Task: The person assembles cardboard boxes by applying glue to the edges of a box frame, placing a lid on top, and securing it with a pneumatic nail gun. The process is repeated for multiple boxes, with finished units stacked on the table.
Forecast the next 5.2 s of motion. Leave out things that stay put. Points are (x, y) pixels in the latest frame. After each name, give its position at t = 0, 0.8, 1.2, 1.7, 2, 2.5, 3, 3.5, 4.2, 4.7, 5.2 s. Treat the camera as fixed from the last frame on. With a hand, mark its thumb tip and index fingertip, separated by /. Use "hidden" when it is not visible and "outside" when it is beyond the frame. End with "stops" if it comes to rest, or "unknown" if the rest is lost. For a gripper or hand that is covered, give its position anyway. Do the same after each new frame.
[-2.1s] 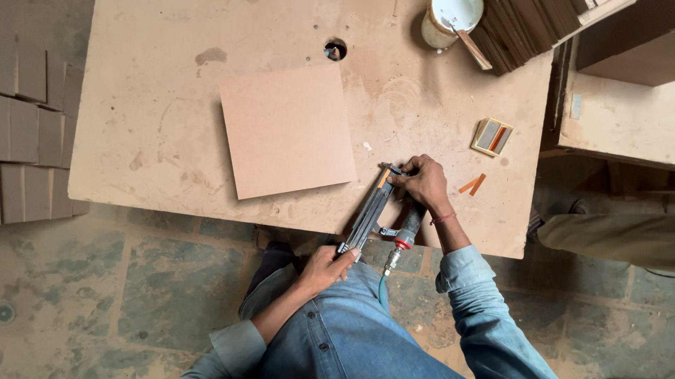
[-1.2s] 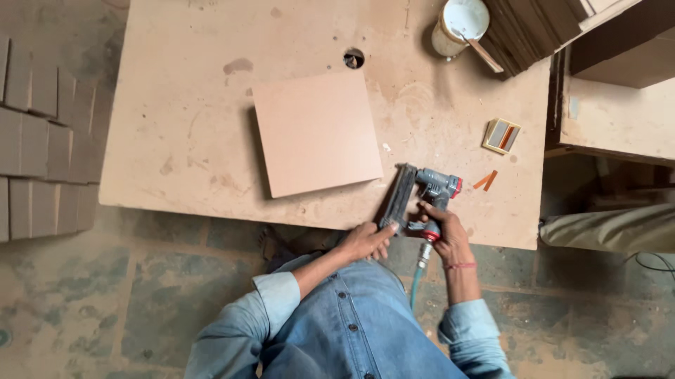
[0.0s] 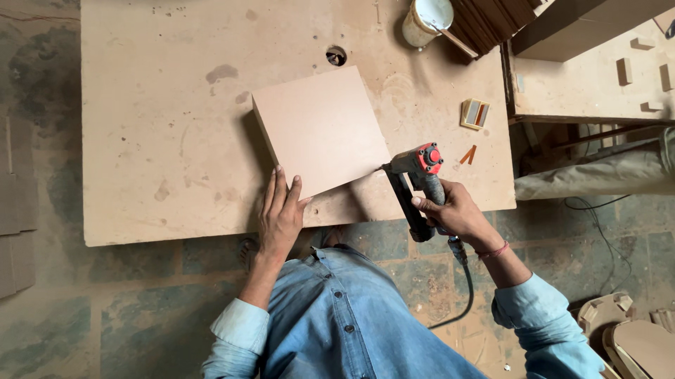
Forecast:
pneumatic nail gun: (420, 187) (385, 195) (350, 209) (358, 211) (441, 179) (433, 160) stops
square fibreboard box: (320, 133) (320, 133) (322, 133) (321, 135) (323, 133) (320, 129) (312, 68) (296, 143) (297, 143) (283, 149) (287, 134)
glue spreader stick: (455, 40) (455, 40) (455, 40) (455, 40) (455, 40) (455, 40) (455, 40) (455, 40) (454, 29) (446, 50) (385, 108)
left hand: (309, 200)/(299, 174) (305, 200)/(301, 177) (293, 209)/(299, 179) (286, 213)/(299, 180) (295, 186)/(276, 161) (295, 158)/(275, 142) (213, 120)/(210, 100) (239, 165)/(231, 153) (238, 169)/(232, 159) (225, 163)/(221, 156) (232, 142)/(223, 136)
right hand: (413, 200)/(419, 199) (381, 215)/(384, 205) (350, 230)/(352, 222) (361, 231)/(365, 221) (436, 179)/(433, 184) (427, 159)/(435, 155) (378, 111)/(378, 67) (416, 72)/(413, 51) (468, 36)/(470, 16) (450, 59)/(439, 63) (402, 120)/(390, 115)

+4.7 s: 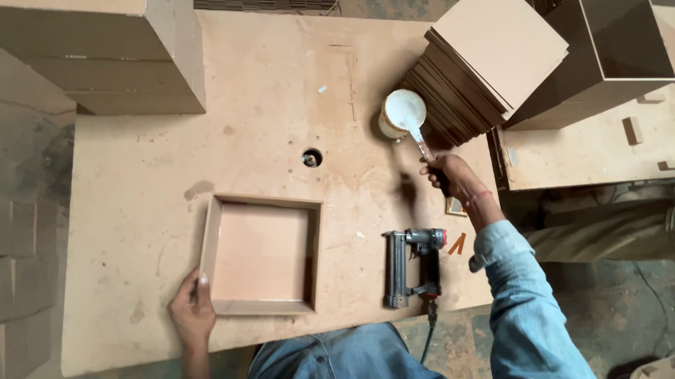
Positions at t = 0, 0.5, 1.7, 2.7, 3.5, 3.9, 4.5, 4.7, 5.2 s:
square fibreboard box: (262, 255) (263, 245) (263, 242) (282, 256) (268, 267) (272, 261) (287, 264) stops
glue spreader stick: (423, 147) (362, 210) (345, 291) (266, 347) (289, 332) (263, 346) (296, 333) (301, 333) (300, 326)
left hand: (203, 276)/(201, 266) (206, 262)/(200, 252) (201, 258)/(202, 259) (232, 291)/(239, 260) (190, 298)/(189, 281) (224, 295)/(225, 272) (240, 308)/(225, 288) (208, 317)/(197, 299) (202, 314)/(194, 298)
right hand: (428, 155)/(418, 158) (381, 220)/(370, 214) (374, 281)/(349, 279) (296, 378)/(282, 353) (310, 364)/(304, 354) (289, 377)/(281, 355) (305, 372)/(306, 352) (310, 365)/(306, 353) (315, 376)/(312, 343)

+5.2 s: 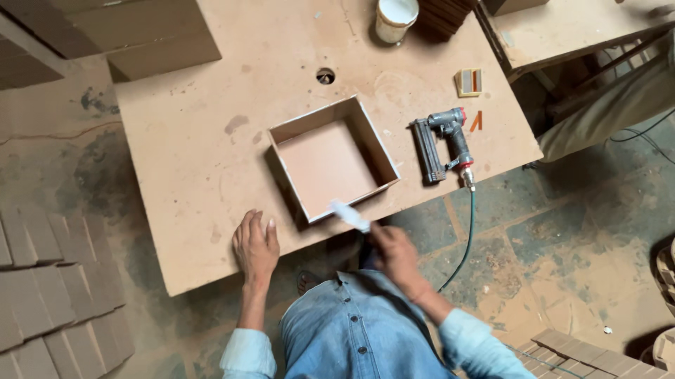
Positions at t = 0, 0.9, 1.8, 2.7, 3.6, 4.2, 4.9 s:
pneumatic nail gun: (443, 142) (443, 142) (443, 142) (443, 142) (443, 142) (444, 139) (436, 190)
glue spreader stick: (356, 221) outside hidden (434, 18) stops
square fibreboard lid panel: outside outside (419, 2) (333, 155) stops
left hand: (271, 223)/(260, 213) (274, 219)/(256, 215) (342, 174)/(319, 147) (330, 209)/(290, 183) (324, 216)/(297, 194) (325, 218)/(299, 195) (330, 217)/(304, 197)
right hand: (381, 256)/(372, 226) outside (488, 33)/(491, 28) (379, 156)/(380, 140) (394, 181)/(391, 167) (447, 146)/(449, 140) (436, 209)/(440, 205)

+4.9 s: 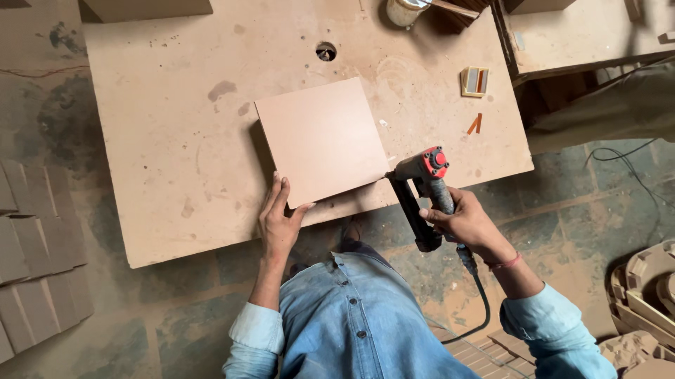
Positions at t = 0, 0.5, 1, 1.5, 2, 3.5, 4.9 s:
pneumatic nail gun: (424, 192) (405, 200) (382, 208) (345, 217) (344, 220) (416, 110) (424, 108)
square fibreboard box: (321, 145) (320, 145) (321, 145) (318, 146) (319, 145) (307, 176) (305, 172)
square fibreboard lid panel: (323, 142) (323, 142) (324, 142) (322, 142) (322, 142) (307, 175) (307, 168)
left hand: (311, 204)/(287, 180) (306, 205)/(288, 178) (302, 206)/(290, 178) (286, 209)/(288, 177) (279, 210)/(289, 177) (364, 140)/(356, 125) (298, 211)/(263, 215)
right hand: (421, 212)/(426, 207) (403, 223)/(406, 207) (379, 232)/(383, 214) (346, 243)/(351, 228) (344, 244)/(351, 233) (427, 133)/(417, 121) (364, 149)/(353, 134)

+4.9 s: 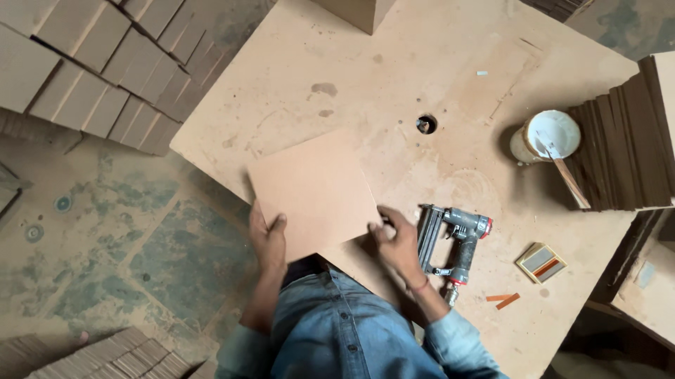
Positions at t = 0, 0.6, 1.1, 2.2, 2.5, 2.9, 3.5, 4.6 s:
pneumatic nail gun: (454, 242) (454, 242) (454, 242) (454, 242) (446, 242) (446, 245) (419, 284) (391, 281)
square fibreboard box: (313, 197) (346, 177) stops
square fibreboard lid panel: (313, 195) (348, 175) (348, 179) stops
left hand: (283, 217)/(260, 196) (323, 176)/(295, 142) (352, 238)/(351, 188) (378, 239)/(395, 222) (378, 239)/(397, 224) (383, 243)/(399, 226) (385, 244)/(398, 229) (351, 243)/(361, 211)
right hand: (372, 224)/(378, 206) (370, 244)/(382, 228) (391, 240)/(396, 224) (388, 235)/(397, 223) (418, 245)/(434, 235) (443, 250)/(464, 244) (400, 305)/(413, 290) (372, 307)/(388, 294)

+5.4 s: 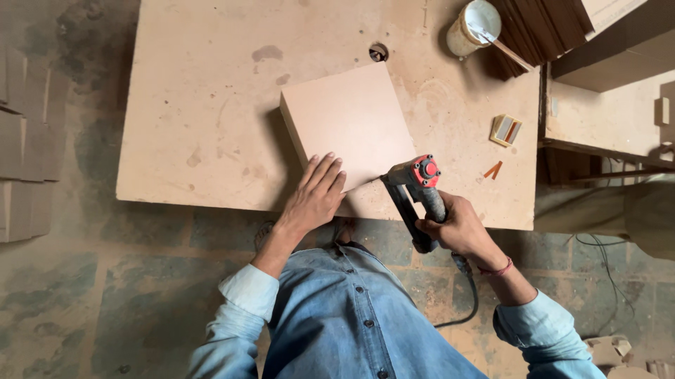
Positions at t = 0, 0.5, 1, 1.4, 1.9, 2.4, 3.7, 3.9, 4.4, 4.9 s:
pneumatic nail gun: (417, 196) (384, 207) (385, 211) (401, 212) (465, 221) (481, 185) (452, 158) (450, 159) (433, 195) (437, 197)
square fibreboard box: (347, 133) (348, 132) (348, 133) (349, 131) (343, 128) (352, 148) (354, 145) stops
square fibreboard lid panel: (350, 130) (352, 129) (351, 130) (352, 128) (345, 126) (353, 144) (355, 141) stops
left hand: (343, 195)/(342, 172) (327, 199)/(316, 173) (327, 200)/(315, 173) (334, 196)/(301, 163) (302, 90)/(298, 70) (400, 134)/(385, 88) (393, 178)/(385, 147) (395, 179)/(387, 146) (384, 212)/(373, 172) (387, 214)/(372, 169)
right hand: (421, 225)/(419, 206) (393, 235)/(400, 227) (390, 239)/(393, 228) (404, 241)/(407, 229) (455, 242)/(463, 243) (477, 207)/(480, 200) (466, 183)/(461, 171) (465, 184)/(462, 173) (454, 218)/(445, 203) (456, 221)/(451, 207)

